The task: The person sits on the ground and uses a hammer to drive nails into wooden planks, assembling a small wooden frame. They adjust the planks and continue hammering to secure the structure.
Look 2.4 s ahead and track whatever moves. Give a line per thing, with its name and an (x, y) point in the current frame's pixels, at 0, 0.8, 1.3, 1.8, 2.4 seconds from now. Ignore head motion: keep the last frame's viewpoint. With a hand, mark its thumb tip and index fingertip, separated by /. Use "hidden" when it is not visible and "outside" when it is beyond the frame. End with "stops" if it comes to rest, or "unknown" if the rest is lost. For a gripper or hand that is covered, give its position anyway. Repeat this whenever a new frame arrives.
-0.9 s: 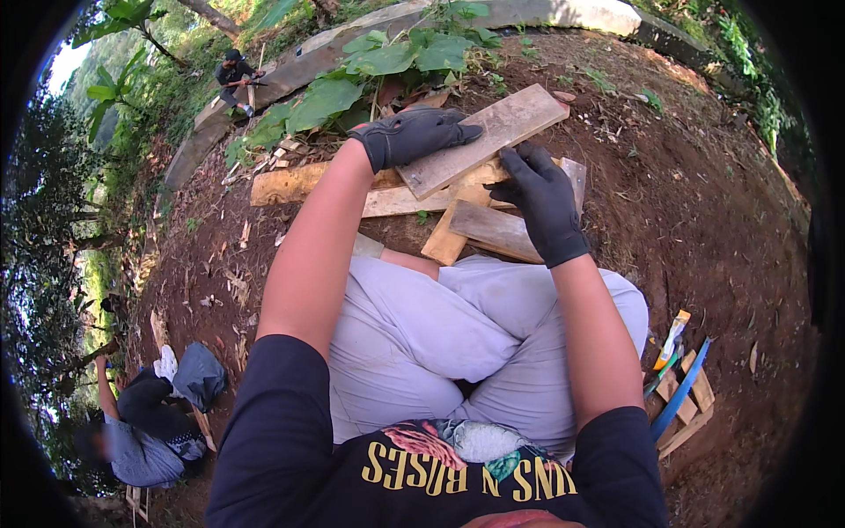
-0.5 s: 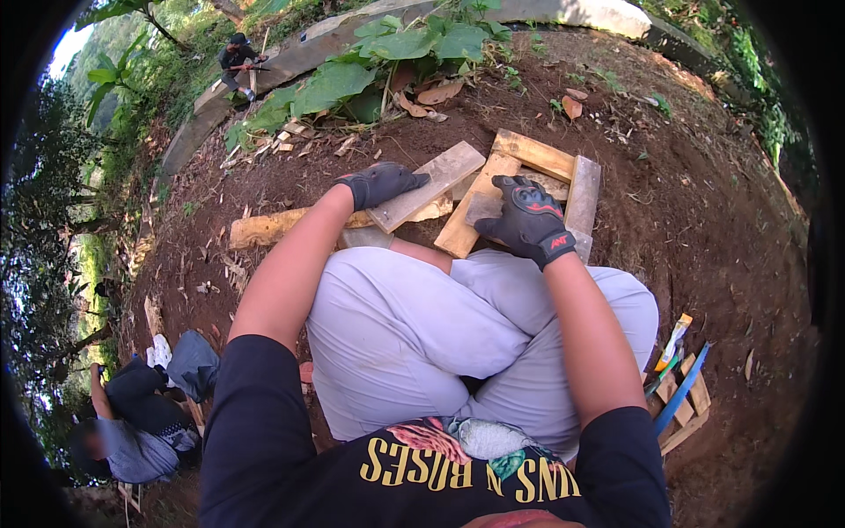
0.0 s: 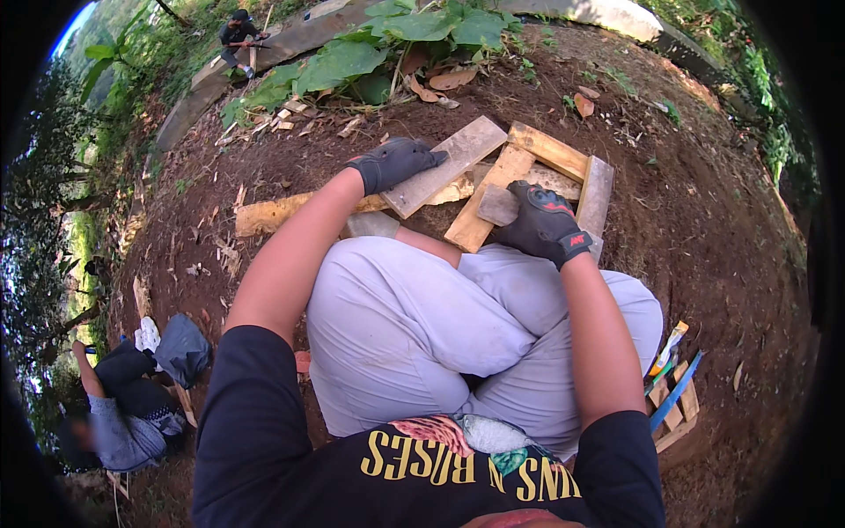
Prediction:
short flat grey-brown wooden plank: (444, 166) (466, 175) (478, 174) (474, 170) (422, 135)
left hand: (447, 161)/(432, 163) (458, 172)/(465, 166) (478, 166)/(457, 171) (481, 163)/(456, 170) (428, 133)/(411, 133)

